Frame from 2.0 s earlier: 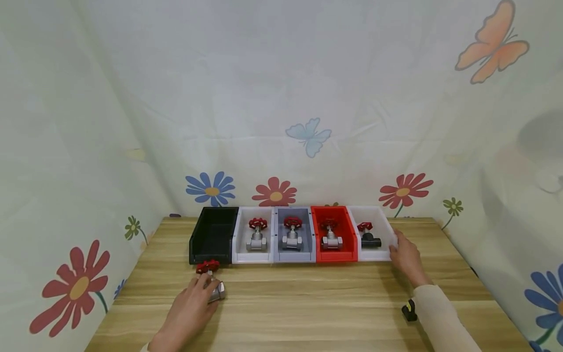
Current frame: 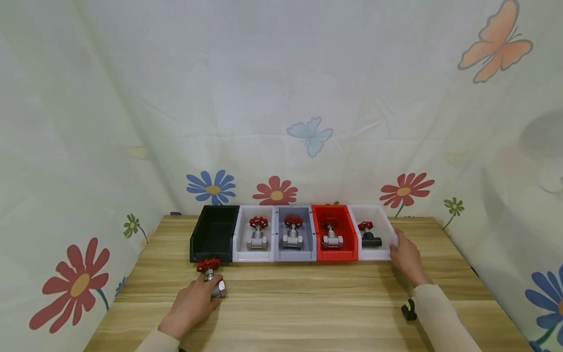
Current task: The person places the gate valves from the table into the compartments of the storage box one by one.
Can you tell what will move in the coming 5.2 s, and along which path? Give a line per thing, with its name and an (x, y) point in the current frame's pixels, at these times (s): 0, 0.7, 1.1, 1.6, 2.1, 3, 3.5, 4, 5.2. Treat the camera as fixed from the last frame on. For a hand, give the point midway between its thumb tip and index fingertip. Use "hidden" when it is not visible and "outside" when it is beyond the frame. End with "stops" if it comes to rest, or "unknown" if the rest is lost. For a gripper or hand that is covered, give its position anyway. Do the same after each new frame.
silver gate valve with red handwheel: (211, 279) (211, 279) (211, 279) (212, 278) (210, 271) (207, 255) (208, 245) (210, 237) (214, 228)
left hand: (218, 286) (217, 287) (216, 288) (217, 288) (215, 281) (209, 266) (209, 256) (210, 248) (213, 238)

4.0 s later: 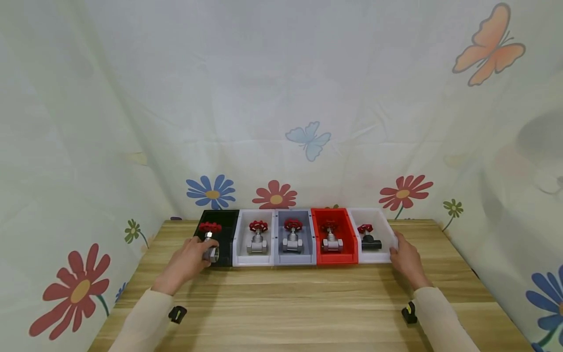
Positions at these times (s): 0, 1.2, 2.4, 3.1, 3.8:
silver gate valve with red handwheel: (210, 242) (214, 232) (221, 234) stops
left hand: (210, 252) (213, 242) (220, 239) stops

